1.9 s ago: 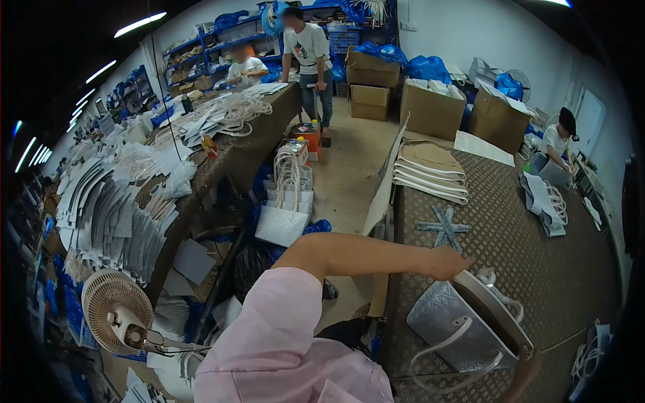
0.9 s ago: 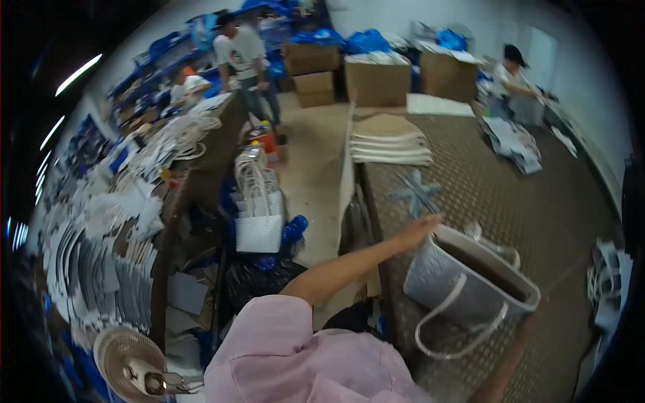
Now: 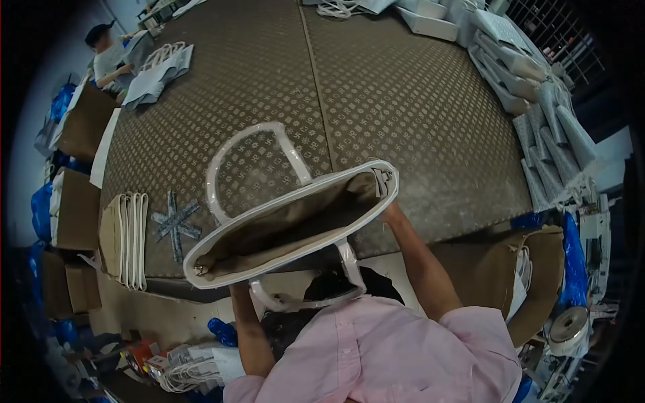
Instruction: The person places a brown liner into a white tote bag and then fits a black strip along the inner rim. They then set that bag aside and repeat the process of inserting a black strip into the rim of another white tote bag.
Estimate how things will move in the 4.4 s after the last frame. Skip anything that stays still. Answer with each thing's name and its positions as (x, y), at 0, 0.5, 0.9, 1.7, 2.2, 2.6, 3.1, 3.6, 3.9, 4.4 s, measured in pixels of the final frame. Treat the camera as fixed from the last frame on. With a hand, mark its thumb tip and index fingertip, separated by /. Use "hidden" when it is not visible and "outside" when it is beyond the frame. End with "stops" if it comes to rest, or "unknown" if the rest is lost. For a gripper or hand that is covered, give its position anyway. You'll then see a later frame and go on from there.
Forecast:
white tote bag with brown liner: (292, 227) (285, 211) (282, 223) (290, 229) (313, 243) (314, 251) (315, 294) (330, 283) (342, 221) (334, 174)
left hand: (222, 259)/(228, 245) (220, 237)/(218, 227) (375, 225)/(358, 216) (374, 214)/(365, 214) (390, 270)/(356, 254) (310, 273)/(303, 255) (308, 273)/(313, 258) (349, 251)/(340, 244) (416, 191)/(401, 184) (254, 145)/(257, 122)
right hand: (366, 189)/(357, 180) (354, 201)/(345, 193) (349, 200)/(334, 202) (346, 199)/(338, 195) (359, 200)/(345, 202) (369, 217)/(354, 195) (395, 292)/(361, 250) (412, 284)/(377, 237) (436, 196)/(401, 175) (420, 171)/(391, 165)

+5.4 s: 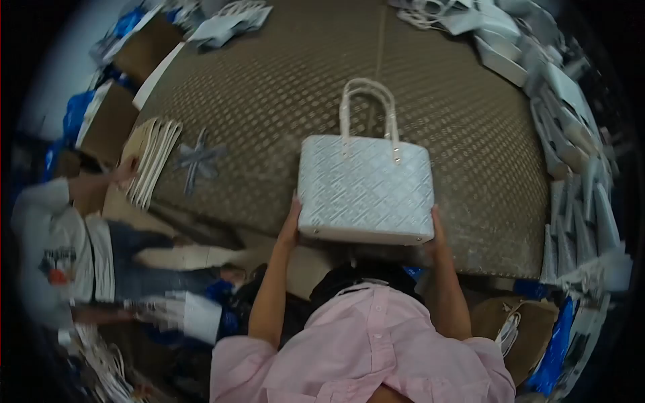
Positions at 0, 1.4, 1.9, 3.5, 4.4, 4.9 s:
white tote bag with brown liner: (365, 188) (461, 207) (469, 202) hidden hidden hidden
left hand: (292, 200)/(305, 200) (418, 253)/(410, 243) (422, 237)/(421, 224) (477, 229)/(476, 215) (425, 280)/(429, 269) (344, 360)/(347, 360)
right hand: (436, 207)/(414, 205) (497, 213)/(491, 210) (500, 212)/(489, 217) (614, 186)/(619, 184) (478, 217)/(487, 205) (481, 218)/(487, 208)

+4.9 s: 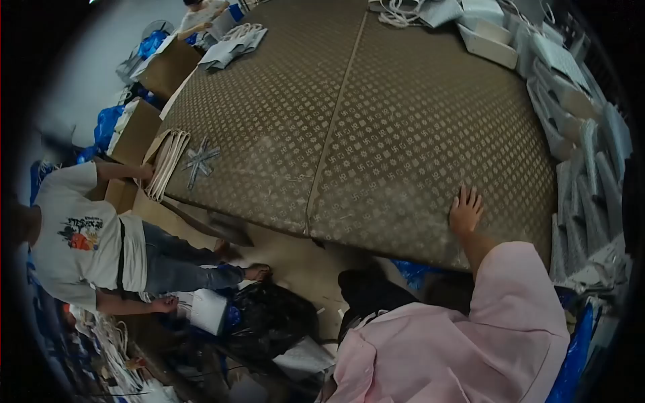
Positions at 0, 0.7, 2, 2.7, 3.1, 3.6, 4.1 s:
white tote bag: (300, 358) (300, 358) (301, 360) (279, 365) (236, 367) (212, 319) (183, 273)
left hand: (318, 354)/(322, 355) (300, 302)/(297, 302) (328, 359)/(332, 361) (294, 363)/(297, 362) (247, 366)/(253, 369) (223, 344)/(226, 348) (188, 289)/(189, 297)
right hand: (456, 204)/(464, 192) (432, 198)/(434, 182) (293, 323)/(286, 316) (296, 325)/(290, 320) (241, 356)/(240, 344) (199, 310)/(194, 299) (153, 228)/(147, 230)

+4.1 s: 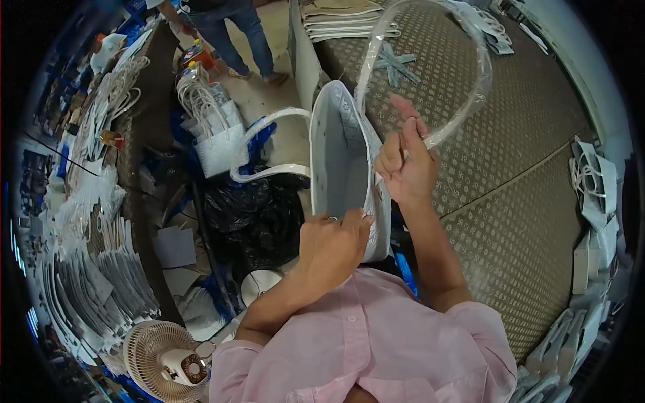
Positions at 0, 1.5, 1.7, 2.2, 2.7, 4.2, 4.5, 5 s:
white tote bag: (346, 171) (499, 140) stops
bunch of white tote bags: (217, 136) (217, 136) (217, 136) (217, 136) (217, 136) (212, 122) (206, 119) (192, 88)
left hand: (370, 221)/(356, 226) (300, 193)/(295, 198) (282, 264)/(281, 266) (232, 162)/(235, 165) (220, 147)/(225, 147) (192, 103)/(195, 100) (189, 98)/(190, 97) (157, 66)/(159, 67)
right hand: (415, 118)/(392, 100) (379, 182)/(376, 185) (354, 173)/(353, 173) (266, 98)/(268, 98) (241, 74)/(245, 77) (183, 90)/(188, 95) (179, 87)/(183, 93) (165, 49)/(164, 61)

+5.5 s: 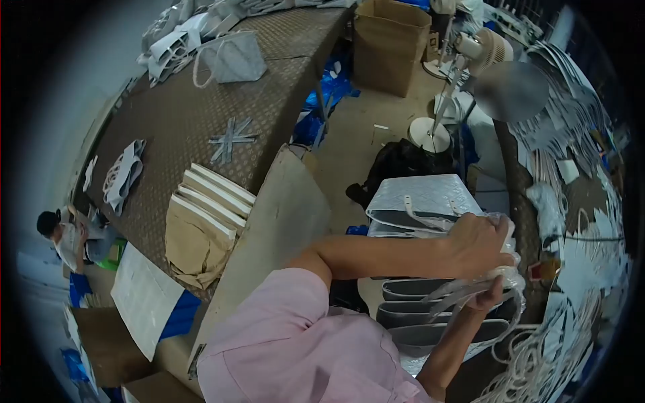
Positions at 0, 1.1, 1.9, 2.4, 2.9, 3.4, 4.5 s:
white tote bag: (237, 57) (241, 51) (238, 65) (222, 70) (213, 73) (184, 115) (180, 118)
bunch of white tote bags: (428, 272) (380, 39) (308, 15) (257, 35) (246, 45) (230, 76) (235, 80)
left hand: (501, 264)/(491, 228) (248, 21)/(244, 25) (224, 28)/(226, 32) (220, 28)/(222, 34) (192, 40)/(196, 46) (169, 76)/(173, 87) (271, 74)/(271, 80)
right hand: (497, 283)/(489, 253) outside outside outside outside (200, 7)/(197, 14) outside

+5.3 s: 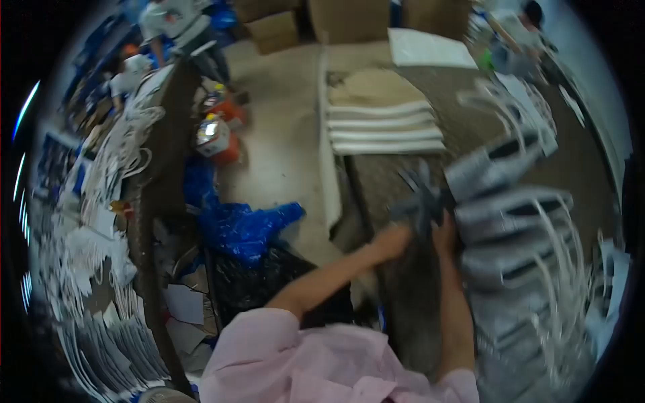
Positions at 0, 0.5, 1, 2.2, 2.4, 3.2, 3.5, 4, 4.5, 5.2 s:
black strip: hidden hidden hidden hidden hidden (442, 266) (445, 402) outside outside outside
black strip: hidden hidden hidden hidden hidden (440, 254) (436, 389) outside outside outside
left hand: (406, 240)/(407, 236) (413, 223)/(415, 215) (409, 221)/(410, 217) (404, 220)/(414, 205) unknown
right hand: (431, 225)/(442, 212) (429, 219)/(436, 211) (422, 201)/(429, 195) (425, 175)/(431, 177) unknown

